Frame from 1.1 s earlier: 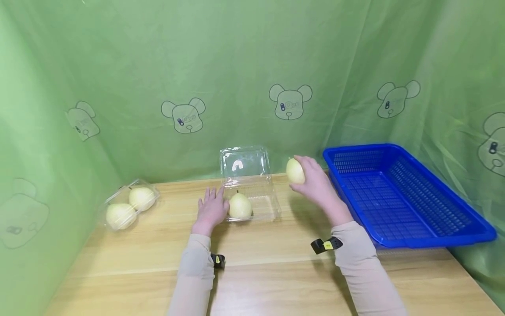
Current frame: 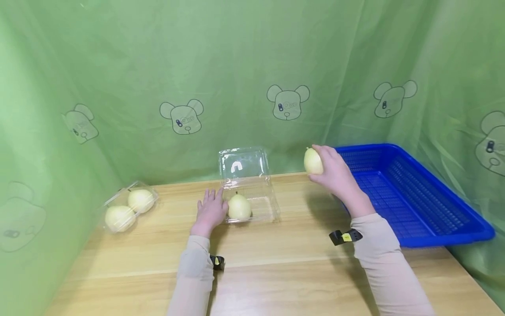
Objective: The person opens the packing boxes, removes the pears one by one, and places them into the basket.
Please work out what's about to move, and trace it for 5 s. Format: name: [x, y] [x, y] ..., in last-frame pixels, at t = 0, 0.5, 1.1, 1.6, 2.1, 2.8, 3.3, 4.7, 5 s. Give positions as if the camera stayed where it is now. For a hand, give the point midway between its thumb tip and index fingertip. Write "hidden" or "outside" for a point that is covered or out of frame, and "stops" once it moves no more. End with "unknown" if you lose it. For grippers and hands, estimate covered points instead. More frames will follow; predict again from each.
pale yellow pear: [313, 162] [329, 155] [344, 149] [351, 150] [353, 153] [349, 167] [346, 175] [347, 178] [349, 179]
right hand: [324, 160] [337, 154] [351, 149] [357, 149] [360, 153] [356, 166] [354, 172] stops

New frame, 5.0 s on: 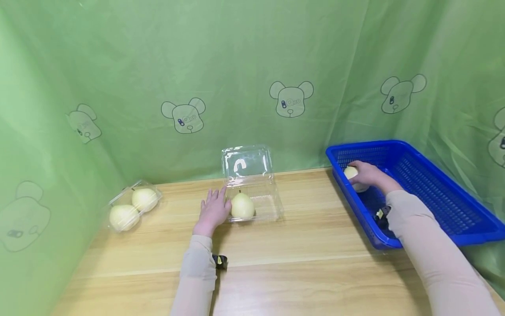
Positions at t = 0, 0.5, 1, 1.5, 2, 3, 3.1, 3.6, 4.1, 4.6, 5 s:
right hand: [359, 173] [361, 173] [364, 166] [370, 151] [381, 135] [364, 129] [359, 132] [333, 145] [296, 161] [279, 175] [266, 188]

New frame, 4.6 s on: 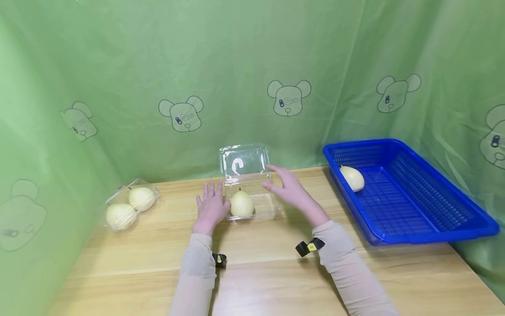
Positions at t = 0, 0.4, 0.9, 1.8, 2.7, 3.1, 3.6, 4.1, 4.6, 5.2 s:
pale yellow pear: [242, 205] [242, 205] [242, 205] [240, 205] [242, 201] [245, 198] [248, 193] [254, 188] [261, 182] [272, 175]
right hand: [277, 174] [264, 186] [255, 196] [248, 199] [250, 196] [253, 194] [256, 188] [262, 184] [270, 178] [281, 171]

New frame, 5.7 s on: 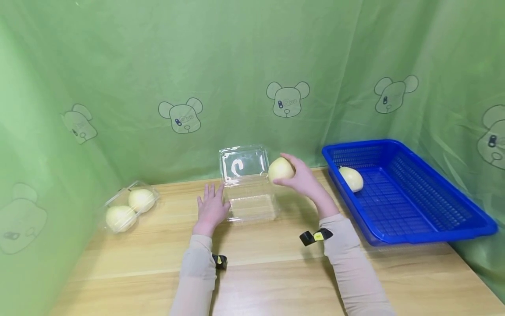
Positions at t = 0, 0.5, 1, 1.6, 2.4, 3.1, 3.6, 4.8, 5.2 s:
pale yellow pear: [281, 171] [290, 166] [298, 161] [309, 154] [335, 153] [355, 153] [364, 157] [371, 168] [372, 171]

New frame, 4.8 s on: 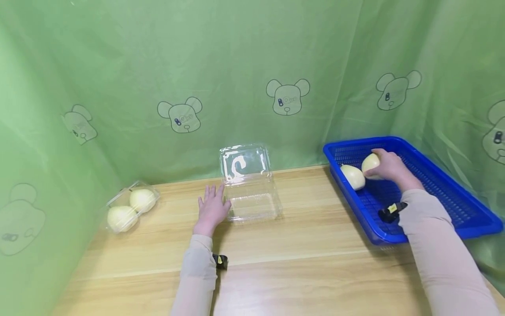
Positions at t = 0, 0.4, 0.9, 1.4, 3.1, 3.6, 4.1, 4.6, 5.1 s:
pale yellow pear: [373, 166] [374, 170] [374, 174] [374, 175] [380, 175] stops
right hand: [380, 161] [381, 165] [380, 170] [379, 171] [386, 162] [388, 160] [388, 156] [389, 146] [393, 140]

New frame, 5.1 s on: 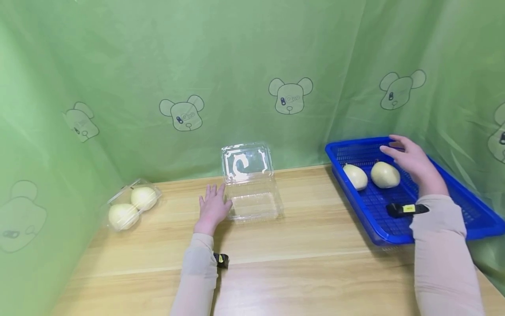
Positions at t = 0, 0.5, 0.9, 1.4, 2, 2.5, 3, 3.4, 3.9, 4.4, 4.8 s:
clear plastic clamshell box: [251, 183] [251, 183] [251, 183] [251, 183] [251, 183] [251, 183] [251, 183] [251, 183] [254, 183] [261, 183] [268, 180]
right hand: [396, 140] [401, 134] [407, 130] [408, 128] [374, 136] [320, 156] [296, 179] [289, 193] [293, 198] [303, 198] unknown

